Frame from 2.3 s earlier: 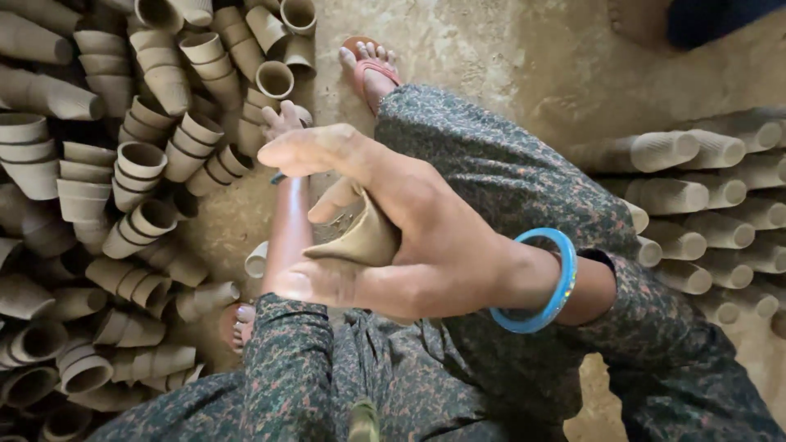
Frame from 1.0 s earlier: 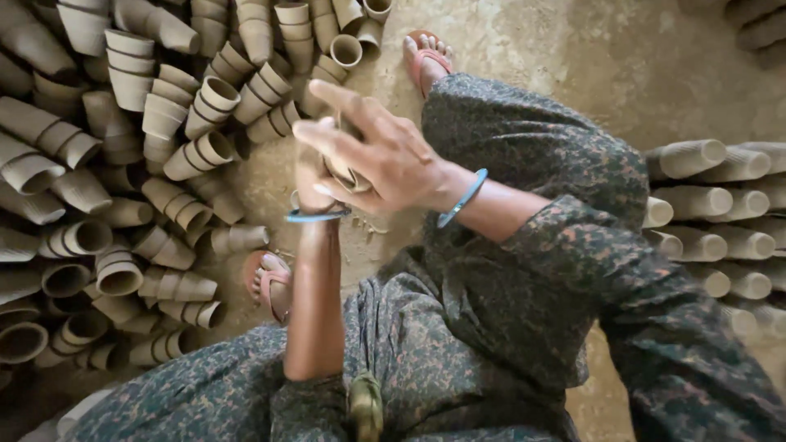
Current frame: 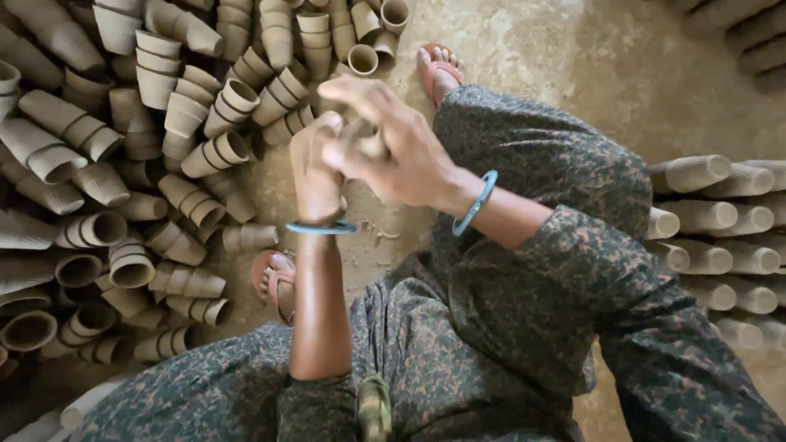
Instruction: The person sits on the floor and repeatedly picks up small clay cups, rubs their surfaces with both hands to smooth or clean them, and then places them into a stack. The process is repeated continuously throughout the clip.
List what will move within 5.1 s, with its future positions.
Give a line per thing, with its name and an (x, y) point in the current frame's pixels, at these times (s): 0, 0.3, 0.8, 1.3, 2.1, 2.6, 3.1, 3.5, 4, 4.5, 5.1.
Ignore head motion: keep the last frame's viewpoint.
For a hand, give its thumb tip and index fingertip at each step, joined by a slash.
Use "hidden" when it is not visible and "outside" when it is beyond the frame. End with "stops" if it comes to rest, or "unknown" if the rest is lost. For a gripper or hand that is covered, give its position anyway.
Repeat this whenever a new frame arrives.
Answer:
curved clay-colored scraper shard: (366, 141) (375, 140) (401, 106) (364, 152) (359, 143) (388, 95) (399, 111) (407, 114) (413, 113) (414, 109) (405, 124)
small ribbed clay cup: (344, 145) (363, 147) (378, 169) (379, 178) (378, 178) (367, 199) (288, 197) (303, 196) (330, 179) stops
left hand: (329, 125)/(338, 146) (360, 131)/(362, 143) (347, 147)/(358, 143) (356, 149)/(371, 122) (348, 146)/(360, 122) (372, 178)/(361, 152) (304, 175)/(281, 164) (313, 181)/(298, 181) (421, 198)/(416, 171) (447, 179)/(441, 159) (450, 162)/(439, 138)
right hand: (336, 159)/(327, 104) (336, 143)/(334, 89) (359, 64)/(364, 42) (315, 161)/(312, 84) (317, 163)/(308, 81) (338, 84)/(357, 48) (345, 90)/(357, 82) (355, 102)/(369, 79) (364, 123)/(382, 45) (371, 129)/(392, 44) (366, 141)/(383, 56)

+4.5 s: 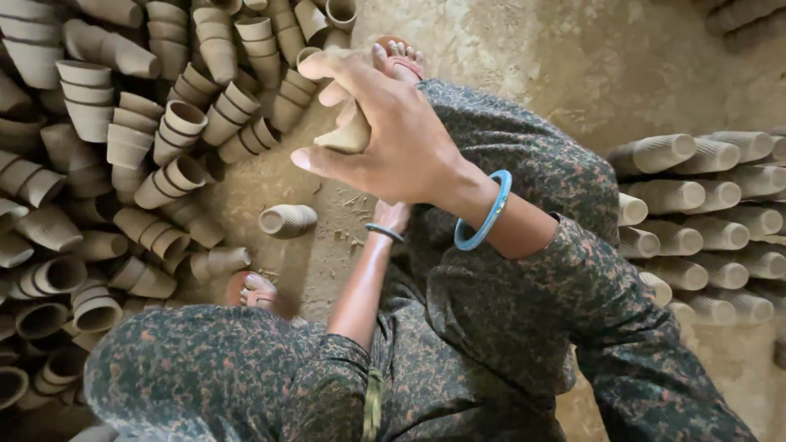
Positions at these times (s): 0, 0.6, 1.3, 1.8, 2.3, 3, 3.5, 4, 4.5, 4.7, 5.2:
curved clay-colored scraper shard: (349, 135) (342, 151) (339, 165) (343, 220) (335, 155) (335, 164) (302, 155) (320, 113) (334, 140) (331, 148) (332, 156)
small ribbed clay cup: hidden hidden hidden hidden (317, 171) (317, 174) (305, 176) (310, 192) (248, 182) (262, 190) (281, 198)
left hand: (417, 180)/(410, 158) (415, 164)/(403, 139) (353, 140)/(347, 110) (336, 142)/(343, 107) (317, 150)/(321, 143) (283, 151)/(297, 163) (299, 160)/(307, 137) (262, 164)/(305, 162) (270, 190)/(237, 160) (280, 202)/(251, 179) (260, 198)/(254, 189)
right hand: (305, 162)/(311, 70) (304, 173)/(304, 83) (312, 192)/(286, 88) (341, 231)/(265, 191) (302, 169)/(295, 120) (287, 134)/(277, 123) (261, 171)/(256, 121) (283, 106)/(296, 94) (278, 113)/(289, 86) (275, 127)/(283, 94) (275, 141)/(286, 103)

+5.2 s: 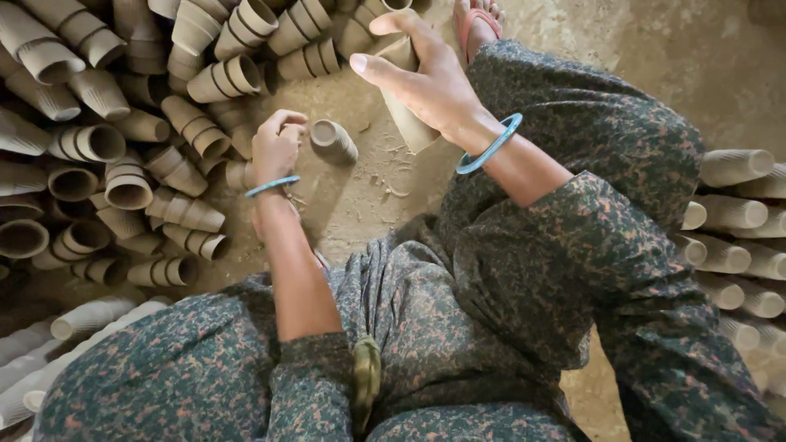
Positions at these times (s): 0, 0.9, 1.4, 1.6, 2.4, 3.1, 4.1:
curved clay-colored scraper shard: (408, 98) (418, 107) (419, 109) (528, 104) outside outside (740, 140)
small ribbed clay cup: (329, 139) (336, 146) (289, 108) (226, 30) (536, 108) (673, 142) (626, 173)
stack of upside-down clay cups: (340, 147) (346, 150) (319, 112) (328, 47) (641, 103) (751, 122) (674, 149)
left hand: (309, 133)/(306, 123) (360, 160)/(335, 147) (342, 131)/(317, 108) (345, 89)/(305, 51) outside (675, 161)/(685, 125) (624, 181)/(634, 151)
right hand: (359, 66)/(375, 31) (368, 78)/(381, 45) (369, 71)/(374, 45) (506, 49)/outside outside outside (730, 151)/(739, 131)

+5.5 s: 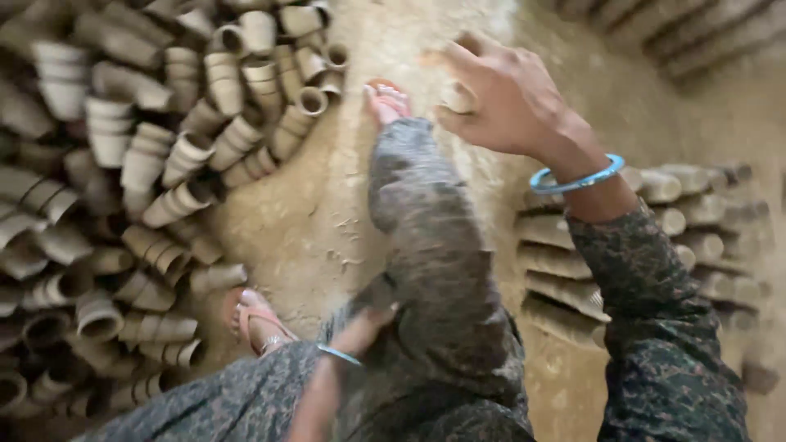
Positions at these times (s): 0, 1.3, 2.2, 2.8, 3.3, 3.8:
curved clay-colored scraper shard: (459, 98) (196, 343) (190, 343) (191, 330) (179, 328) (187, 323)
left hand: (365, 279)/(345, 258) outside/(508, 437) outside/(516, 437) outside/(484, 427) outside/(493, 432) outside/(521, 424)
right hand: (442, 114)/(430, 58) (203, 348)/(161, 341) (202, 355)/(143, 342) (201, 342)/(147, 329) (187, 346)/(130, 328) (196, 339)/(140, 325)

